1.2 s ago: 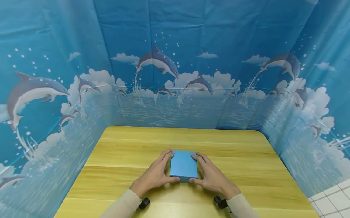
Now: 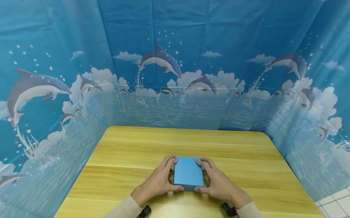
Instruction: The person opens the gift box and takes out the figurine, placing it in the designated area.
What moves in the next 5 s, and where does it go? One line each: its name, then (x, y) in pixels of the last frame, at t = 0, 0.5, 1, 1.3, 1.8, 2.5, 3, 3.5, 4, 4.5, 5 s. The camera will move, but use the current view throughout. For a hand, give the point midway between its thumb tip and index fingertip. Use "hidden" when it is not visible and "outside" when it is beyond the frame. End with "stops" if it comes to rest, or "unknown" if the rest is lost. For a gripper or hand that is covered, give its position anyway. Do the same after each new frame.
blue box lid: (189, 171) (190, 174) (190, 174) (190, 174) (190, 174) (190, 174) (190, 173) (190, 172) (190, 170) (188, 164) (183, 159)
left hand: (187, 173) (188, 175) (188, 176) (187, 174) (185, 172) (185, 173) (185, 172) (186, 171) (185, 169) (183, 164) (177, 160)
right hand: (200, 172) (201, 175) (201, 176) (203, 173) (206, 173) (206, 173) (205, 172) (205, 171) (205, 169) (204, 161) (198, 153)

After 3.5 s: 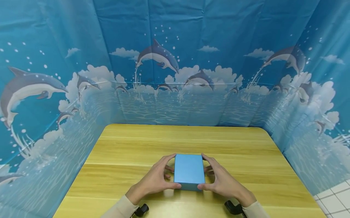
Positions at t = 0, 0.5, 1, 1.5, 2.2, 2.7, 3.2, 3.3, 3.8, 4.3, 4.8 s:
blue box lid: (189, 169) (189, 166) (187, 161) (181, 156) (165, 147) (156, 145) (150, 144) (150, 145) (152, 149) (152, 153) (152, 152)
left hand: (185, 168) (184, 166) (182, 161) (176, 157) (160, 143) (151, 142) (147, 144) (147, 145) (147, 152) (147, 156) (157, 154)
right hand: (204, 168) (204, 165) (203, 158) (197, 150) (184, 141) (174, 142) (168, 145) (167, 148) (167, 154) (168, 155) (171, 153)

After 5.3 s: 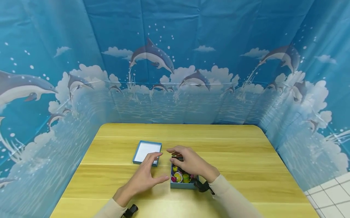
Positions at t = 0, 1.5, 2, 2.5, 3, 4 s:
left hand: (171, 164) (183, 170) (184, 170) unknown
right hand: (173, 156) (182, 178) stops

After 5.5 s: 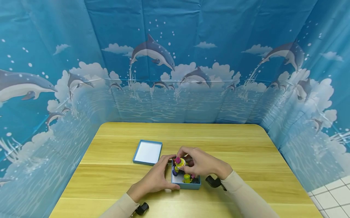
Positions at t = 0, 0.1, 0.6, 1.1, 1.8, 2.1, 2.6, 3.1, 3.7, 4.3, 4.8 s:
red, white and yellow figurine: (179, 162) (180, 161) (184, 159) (189, 155) (194, 151) (197, 150) (203, 148) stops
right hand: (184, 165) (184, 164) (185, 161) (188, 156) (197, 153) (199, 152) (205, 149) stops

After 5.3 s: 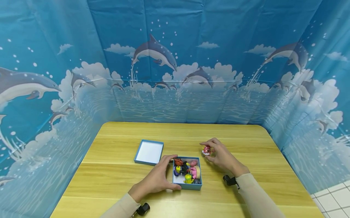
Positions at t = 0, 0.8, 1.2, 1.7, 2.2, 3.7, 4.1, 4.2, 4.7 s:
right hand: (208, 151) (208, 149) (207, 150) (204, 156) (200, 163) (198, 174) stops

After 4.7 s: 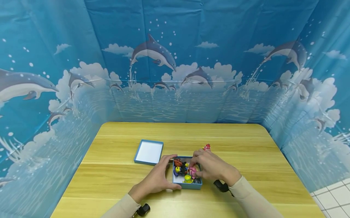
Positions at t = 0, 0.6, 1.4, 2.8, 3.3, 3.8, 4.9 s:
pink bear figurine: (194, 172) (193, 172) (193, 171) (193, 167) (196, 166) (198, 165) (206, 163)
right hand: (198, 172) (198, 171) (198, 169) (199, 167) (201, 166) (203, 164) (212, 165)

